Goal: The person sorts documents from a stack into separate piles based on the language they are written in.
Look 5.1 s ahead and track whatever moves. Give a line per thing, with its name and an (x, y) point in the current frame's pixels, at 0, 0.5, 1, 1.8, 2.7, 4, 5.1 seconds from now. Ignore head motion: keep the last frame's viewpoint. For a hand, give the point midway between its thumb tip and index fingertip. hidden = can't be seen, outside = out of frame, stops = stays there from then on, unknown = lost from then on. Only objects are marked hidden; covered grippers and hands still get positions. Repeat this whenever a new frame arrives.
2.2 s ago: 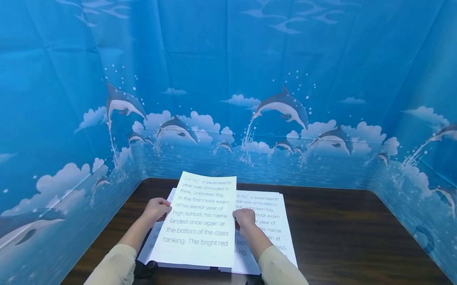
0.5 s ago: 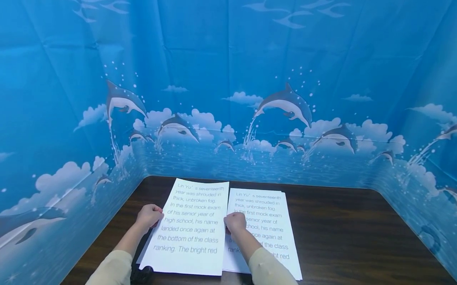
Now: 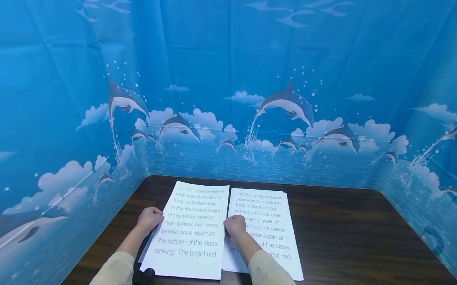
left hand: (156, 218) (154, 222) (152, 221) (152, 218) (154, 217) (165, 211) (185, 210)
right hand: (221, 223) (219, 227) (216, 228) (215, 227) (215, 226) (222, 220) (237, 216)

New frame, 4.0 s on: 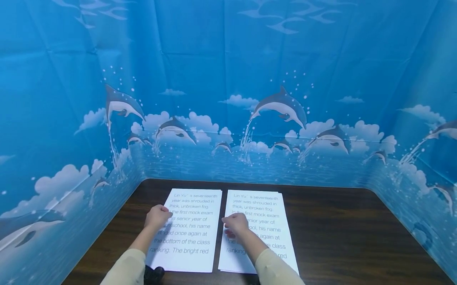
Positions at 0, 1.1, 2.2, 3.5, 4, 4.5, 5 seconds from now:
left hand: (162, 214) (182, 212) (203, 207) (214, 212) (215, 214) (216, 217) (217, 217)
right hand: (219, 221) (233, 216) (254, 210) (275, 211) (281, 213) (285, 215) (286, 218)

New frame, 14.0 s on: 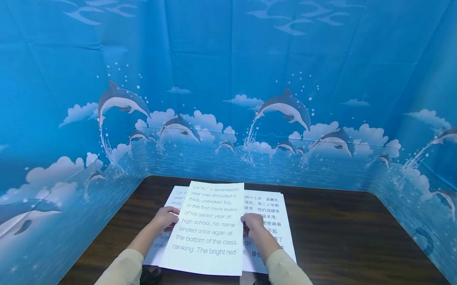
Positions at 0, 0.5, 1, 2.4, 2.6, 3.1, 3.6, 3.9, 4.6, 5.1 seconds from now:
white sheet with English text: (210, 226) (205, 227) (203, 223) (192, 226) (192, 226) (190, 226) stops
left hand: (173, 217) (168, 218) (165, 216) (155, 219) (155, 219) (154, 217) (155, 217) (155, 216) (152, 212) (165, 210)

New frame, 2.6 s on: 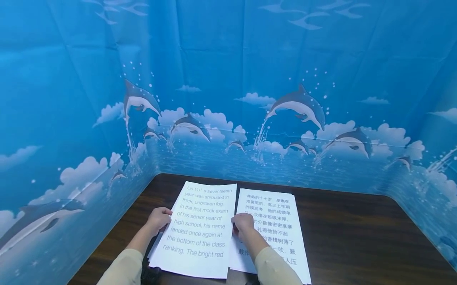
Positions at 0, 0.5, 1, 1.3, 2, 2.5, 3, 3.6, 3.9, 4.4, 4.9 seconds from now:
left hand: (166, 218) (164, 217) (165, 216) (165, 215) (162, 211) (175, 208) (190, 206) (207, 207) (216, 207) (226, 210) (231, 212)
right hand: (228, 220) (226, 219) (226, 217) (225, 218) (228, 218) (235, 216) (243, 214) (257, 212) (266, 213) (279, 214) (289, 216)

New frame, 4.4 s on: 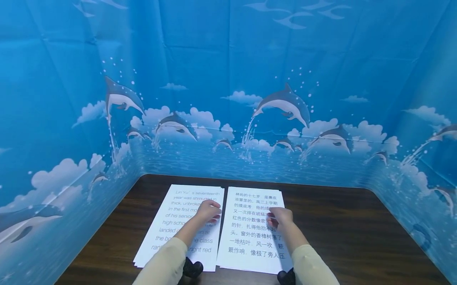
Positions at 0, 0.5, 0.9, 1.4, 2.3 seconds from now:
right hand: (267, 211) (277, 212) (280, 214) (283, 216) (284, 216)

